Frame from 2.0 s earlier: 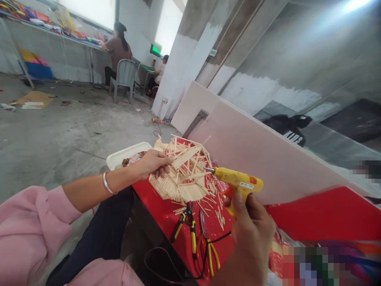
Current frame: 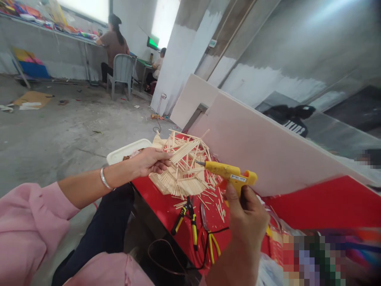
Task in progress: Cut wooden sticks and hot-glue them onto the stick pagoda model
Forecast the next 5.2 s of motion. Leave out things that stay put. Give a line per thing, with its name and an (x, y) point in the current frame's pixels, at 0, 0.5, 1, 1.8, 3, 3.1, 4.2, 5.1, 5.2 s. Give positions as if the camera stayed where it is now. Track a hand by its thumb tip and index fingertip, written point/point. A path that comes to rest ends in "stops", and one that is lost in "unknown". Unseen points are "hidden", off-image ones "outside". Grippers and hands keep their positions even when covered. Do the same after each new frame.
yellow hot glue gun: (230, 176) (235, 239) (228, 235) stops
short wooden stick: (177, 153) (194, 230) (190, 227) (188, 213) (188, 161) (187, 161) (187, 158) (183, 157) (183, 157)
left hand: (172, 155)/(169, 160) (186, 239)/(177, 245) (192, 241)/(182, 240) (188, 220)/(178, 223) (186, 169)/(183, 171) (185, 168)/(183, 171) (185, 169)/(180, 167) (182, 164)/(176, 170) (181, 165)/(176, 170)
right hand: (229, 185)/(229, 191) (248, 243)/(243, 253) (197, 233)/(196, 220) (198, 233)/(198, 225) (196, 161)/(190, 158) (196, 162)/(189, 158) (191, 150)/(203, 147) (188, 152)/(199, 152) (188, 152)/(199, 152)

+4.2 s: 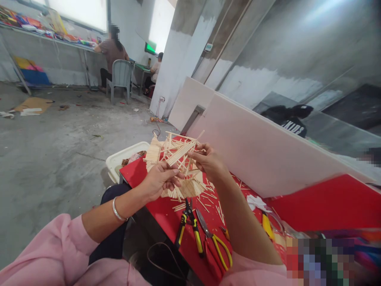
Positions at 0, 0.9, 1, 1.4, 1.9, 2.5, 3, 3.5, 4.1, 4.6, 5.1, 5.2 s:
short wooden stick: (184, 160) (180, 159) (180, 159) (182, 161) (213, 224) (199, 191) hidden hidden hidden hidden hidden hidden
short wooden stick: hidden hidden hidden hidden hidden hidden (213, 187) (200, 223) (183, 181) (173, 158) (175, 153) (176, 153)
left hand: (182, 171)/(177, 169) (178, 166)/(173, 172) (178, 167)/(173, 172) (178, 173)/(173, 176) (203, 246)/(198, 253) (198, 239)/(195, 248) (192, 225)/(187, 233) (206, 228)/(202, 227) (161, 189)/(157, 200) (166, 164)/(163, 168) (166, 157)/(162, 164) (167, 157)/(163, 164)
right hand: (188, 152)/(200, 149) (184, 154)/(196, 153) (184, 154)/(196, 153) (189, 153)/(196, 153) (209, 227)/(201, 229) (201, 198)/(200, 201) (210, 193)/(211, 190) (218, 225)/(213, 227) (194, 184)/(190, 182) (182, 151)/(181, 147) (201, 157)/(201, 148) (202, 159)/(202, 150)

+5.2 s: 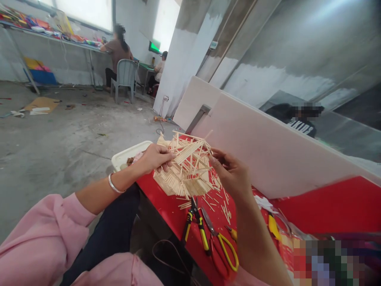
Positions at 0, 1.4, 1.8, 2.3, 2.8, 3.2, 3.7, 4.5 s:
short wooden stick: (183, 153) (190, 161) (189, 160) (188, 159) (187, 159) (187, 160) (188, 159) (223, 203)
left hand: (174, 156)/(171, 163) (185, 167)/(185, 171) (185, 165)/(186, 169) (181, 162)/(182, 163) (180, 162)/(182, 164) (183, 164)/(182, 165) (185, 169)/(182, 170) (225, 237)/(216, 241)
right hand: (210, 158)/(209, 149) (194, 154)/(204, 158) (194, 154)/(207, 151) (193, 151)/(204, 147) (193, 151)/(204, 148) (192, 152)/(204, 151) (193, 151)/(203, 152) (224, 201)/(230, 213)

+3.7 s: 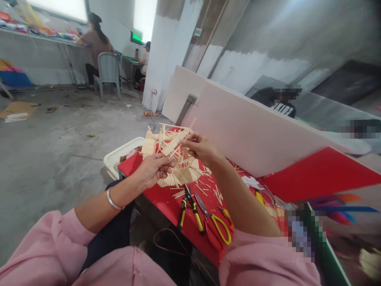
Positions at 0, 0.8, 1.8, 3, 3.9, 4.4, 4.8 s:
short wooden stick: (176, 149) (214, 187) hidden hidden hidden hidden hidden
long wooden stick: hidden hidden hidden (237, 171) (242, 221) (304, 259) (232, 222)
left hand: (173, 159)/(171, 161) (216, 217)/(209, 222) (169, 201)/(171, 199) (208, 208)/(211, 211) (222, 228)/(219, 230) (231, 189)/(229, 189) (231, 229)/(220, 230)
right hand: (178, 141)/(189, 142) (215, 185)/(220, 195) (174, 198)/(172, 197) (246, 173)/(243, 174) (246, 216)/(232, 209) (360, 279)/(314, 255) (238, 214)/(224, 210)

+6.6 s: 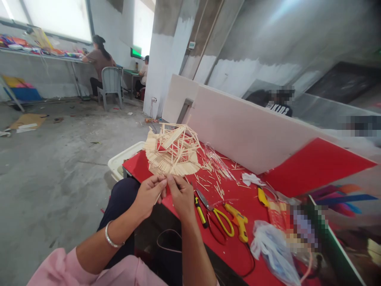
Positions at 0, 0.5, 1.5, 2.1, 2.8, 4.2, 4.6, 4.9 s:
long wooden stick: (167, 177) (171, 151) (173, 146) stops
left hand: (171, 179)/(168, 183) (171, 156)/(167, 160) (171, 154)/(169, 156) (169, 153)/(168, 153) (169, 151)/(167, 156) (167, 151)/(169, 153) (168, 152)/(169, 153) (167, 151)/(165, 153)
right hand: (169, 176)/(163, 179) (179, 177)/(175, 174) (180, 185)/(176, 182) (180, 188)/(176, 185) (179, 192)/(175, 189) (178, 200)/(173, 195) (179, 201)/(173, 196) (179, 202)/(173, 199)

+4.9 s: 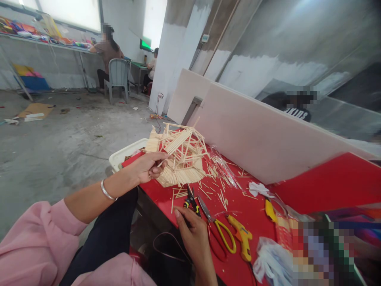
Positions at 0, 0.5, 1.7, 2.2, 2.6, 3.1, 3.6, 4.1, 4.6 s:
right hand: (177, 213)/(172, 208) (177, 214)/(171, 213) (175, 217)/(170, 213) (174, 216)/(169, 214) (174, 217)/(168, 215) (174, 217)/(168, 215) (174, 218)/(168, 216) stops

